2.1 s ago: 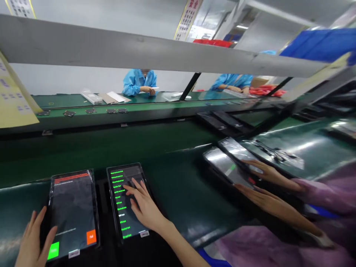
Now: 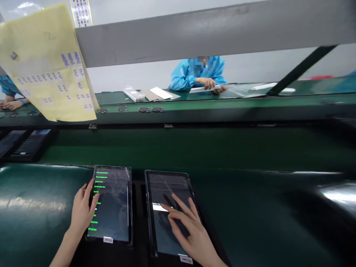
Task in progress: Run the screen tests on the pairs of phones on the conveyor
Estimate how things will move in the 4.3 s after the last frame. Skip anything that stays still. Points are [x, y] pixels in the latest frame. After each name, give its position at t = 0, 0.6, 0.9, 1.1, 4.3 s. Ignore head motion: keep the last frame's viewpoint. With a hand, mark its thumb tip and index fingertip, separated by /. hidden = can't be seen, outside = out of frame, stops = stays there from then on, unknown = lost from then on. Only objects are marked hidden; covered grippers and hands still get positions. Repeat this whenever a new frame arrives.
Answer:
black foam tray holding two tablets: [140, 220] [140, 220] [140, 220] [140, 220] [85, 172]
left hand: [96, 194]/[93, 181] [99, 195]/[91, 181] [95, 193]/[90, 181] [94, 193]/[90, 182] [128, 214]/[123, 209]
right hand: [171, 220]/[168, 222] [172, 219]/[168, 219] [171, 219]/[168, 220] [171, 220]/[167, 221] [265, 230]/[254, 221]

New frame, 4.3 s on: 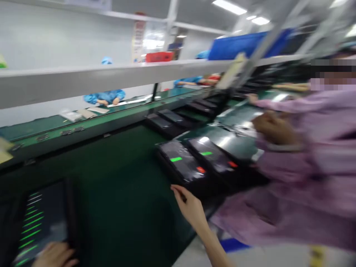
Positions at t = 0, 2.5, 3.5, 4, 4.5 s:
black foam tray holding two tablets: [19, 234] hidden [112, 230] [113, 218] [112, 221]

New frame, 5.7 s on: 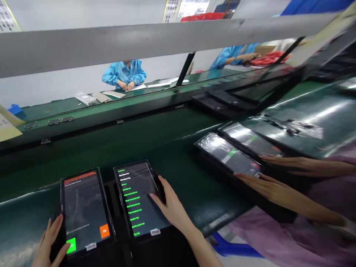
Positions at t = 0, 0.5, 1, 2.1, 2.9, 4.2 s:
left hand: [64, 239]/[61, 216] [72, 175]/[76, 178] [67, 208]/[59, 193] [71, 203]/[60, 190] [72, 240]/[62, 215] [67, 235]/[63, 214]
right hand: [153, 193]/[158, 176] [148, 208]/[156, 179] [149, 206]/[157, 181] [146, 195]/[150, 175] [149, 195]/[152, 177] [141, 207]/[140, 207]

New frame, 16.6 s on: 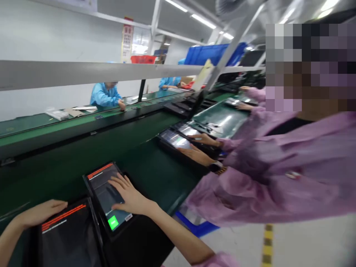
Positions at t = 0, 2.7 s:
left hand: [66, 205]/[59, 214] [47, 209]/[44, 199]
right hand: [111, 211]/[108, 182] [129, 174]/[130, 172]

